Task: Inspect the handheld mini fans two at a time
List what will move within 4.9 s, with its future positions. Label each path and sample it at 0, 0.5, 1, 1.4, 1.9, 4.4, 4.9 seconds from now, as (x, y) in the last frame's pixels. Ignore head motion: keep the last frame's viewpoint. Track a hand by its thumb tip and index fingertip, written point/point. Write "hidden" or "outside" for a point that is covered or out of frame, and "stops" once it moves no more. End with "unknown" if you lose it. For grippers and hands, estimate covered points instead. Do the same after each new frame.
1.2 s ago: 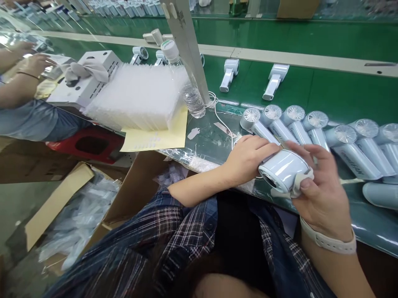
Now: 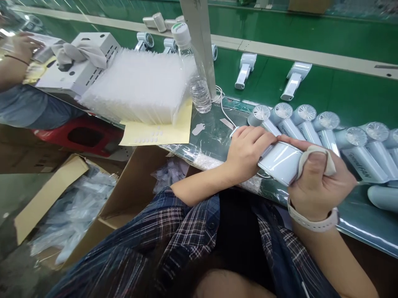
light blue handheld mini fan: (280, 161) (253, 141) (257, 158) (251, 160) (252, 163) (263, 149) (261, 146)
white wiping cloth: (314, 160) (279, 154) (260, 181) (260, 179) (262, 180) hidden (297, 161)
left hand: (277, 142)/(274, 143) (243, 130)/(244, 129) (251, 147)/(250, 147) (248, 147)/(248, 149) (248, 148)/(249, 150) (260, 167)/(250, 152) (261, 171)/(249, 143)
right hand: (316, 143)/(291, 140) (267, 133)/(262, 123) (252, 153)/(256, 149) (247, 172)/(251, 148) (249, 169)/(254, 151) unknown

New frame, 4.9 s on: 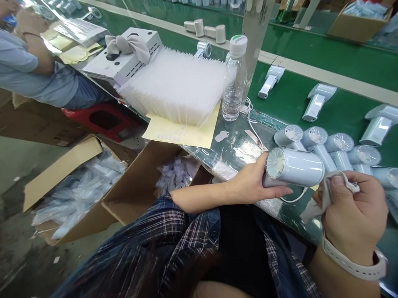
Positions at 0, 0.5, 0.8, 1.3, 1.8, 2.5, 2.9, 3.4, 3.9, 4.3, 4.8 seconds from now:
light blue handheld mini fan: (292, 168) (283, 165) (260, 153) (298, 178) (311, 186) (253, 145) (268, 150) (287, 171) (247, 158) (261, 160) (215, 166)
white wiping cloth: (328, 192) (269, 161) (241, 147) stops
bunch of four light blue mini fans: (330, 151) (330, 151) (330, 151) (330, 151) (330, 151) (347, 152) (347, 158) outside outside hidden hidden
light blue handheld mini fan: (379, 124) (379, 124) (379, 124) (379, 124) (379, 124) (379, 124) (379, 124) (379, 124) (379, 124) outside (252, 112)
light blue handheld mini fan: (318, 101) (318, 101) (318, 101) (318, 101) (318, 101) (318, 101) (318, 101) (318, 101) (318, 101) (389, 94) (234, 124)
left hand: (290, 195)/(276, 162) (270, 187)/(260, 158) (265, 178)/(252, 141) (183, 133)/(186, 135) (243, 154)/(234, 153) (274, 120)/(270, 124) (300, 133)/(300, 125) (345, 152)/(336, 153) (270, 133)/(276, 137) (267, 127)/(269, 135) (211, 136)/(225, 145)

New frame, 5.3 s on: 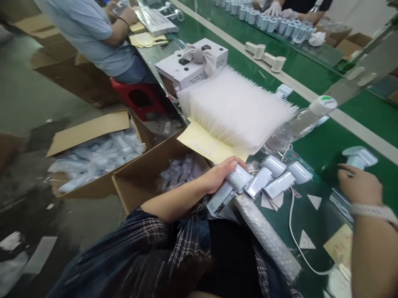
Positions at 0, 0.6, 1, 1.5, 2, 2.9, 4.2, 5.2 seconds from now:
light blue handheld mini fan: (232, 186) (316, 239) (337, 278) (335, 261) (303, 214) (190, 190) hidden hidden
light blue handheld mini fan: (359, 159) (313, 202) stops
light blue handheld mini fan: (321, 121) (321, 121) (321, 121) (321, 121) (321, 121) (321, 121) (337, 125) (376, 222)
light blue handheld mini fan: (284, 91) (284, 91) hidden hidden hidden hidden hidden outside
clear bubble wrap bag: hidden hidden (251, 135) (276, 172) (275, 179) (190, 185) hidden hidden
white charging cable: (291, 228) (291, 228) (291, 228) (291, 228) (291, 228) (291, 228) (281, 230) (283, 229)
left hand: (239, 161)/(243, 168) (271, 169)/(265, 163) (245, 148)/(242, 149) (307, 215)/(302, 214) (304, 189)/(314, 182) (194, 151)/(194, 141) (357, 138)/(342, 128) (374, 242)/(354, 233)
right hand: (331, 171)/(325, 174) (290, 248)/(282, 230) outside/(309, 268) (335, 277)/(327, 261) (300, 238)/(306, 220) (365, 255)/(357, 240) (353, 252)/(327, 240) (332, 270)/(316, 268)

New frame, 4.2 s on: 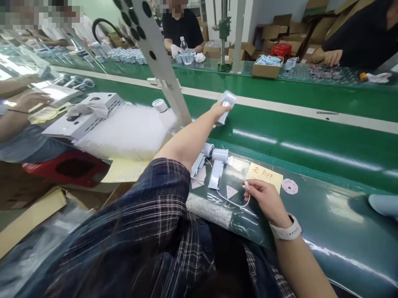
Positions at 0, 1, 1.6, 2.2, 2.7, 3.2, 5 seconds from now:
light blue handheld mini fan: (225, 106) (191, 162) (188, 176) (196, 170) (124, 185) (140, 169) (195, 183)
light blue handheld mini fan: hidden (210, 151) (206, 161) (216, 161) (145, 168) (149, 155) hidden
white charging cable: (229, 201) (235, 197) (246, 217) (258, 201) stops
left hand: (235, 108)/(229, 106) (176, 171)/(215, 171) (168, 184)/(213, 181) (184, 163)/(214, 176) (100, 190)/(144, 187) (126, 177)/(165, 178) (190, 191)/(211, 185)
right hand: (242, 182)/(243, 186) (214, 203)/(215, 210) (223, 201)/(223, 209) (245, 189)/(252, 172) (222, 173)/(222, 162) (201, 174)/(203, 178) unknown

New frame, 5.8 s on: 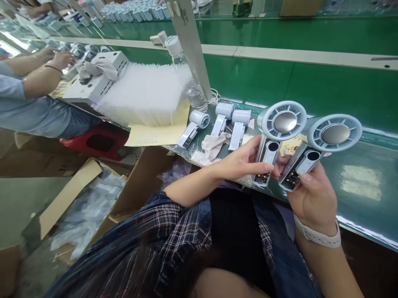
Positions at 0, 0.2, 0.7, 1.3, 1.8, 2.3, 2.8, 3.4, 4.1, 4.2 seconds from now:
light blue handheld mini fan: (277, 137) (276, 137) (269, 143) (268, 134) (264, 129) (263, 130) (262, 133) (276, 138) (277, 144) (279, 141)
light blue handheld mini fan: (320, 147) (319, 147) (309, 152) (313, 146) (309, 144) (309, 147) (303, 149) (318, 150) (322, 157) (323, 157)
left hand: (278, 172)/(274, 153) (277, 176)/(274, 155) (274, 165)/(269, 148) (271, 154)/(268, 143) (266, 158)/(262, 142) (265, 160)/(261, 142) (270, 162)/(259, 140) (265, 147)/(259, 143) (284, 167)/(283, 163) (287, 167)/(285, 162)
right hand: (298, 171)/(291, 158) (297, 170)/(286, 162) (306, 164)/(285, 161) (310, 160)/(291, 156) (302, 162)/(291, 156) (296, 167)/(288, 161) (306, 163)/(292, 156) (319, 166)/(299, 156) (330, 158)/(299, 156) (330, 156)/(296, 156)

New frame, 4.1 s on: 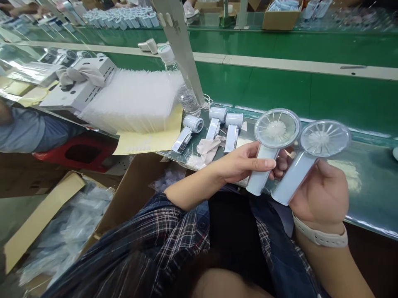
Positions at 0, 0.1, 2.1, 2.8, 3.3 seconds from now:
light blue handheld mini fan: (188, 132) (188, 132) (188, 132) (188, 132) (191, 124)
light blue handheld mini fan: (271, 143) (273, 141) hidden (270, 155) (370, 144)
light blue handheld mini fan: (312, 153) (313, 153) hidden outside hidden

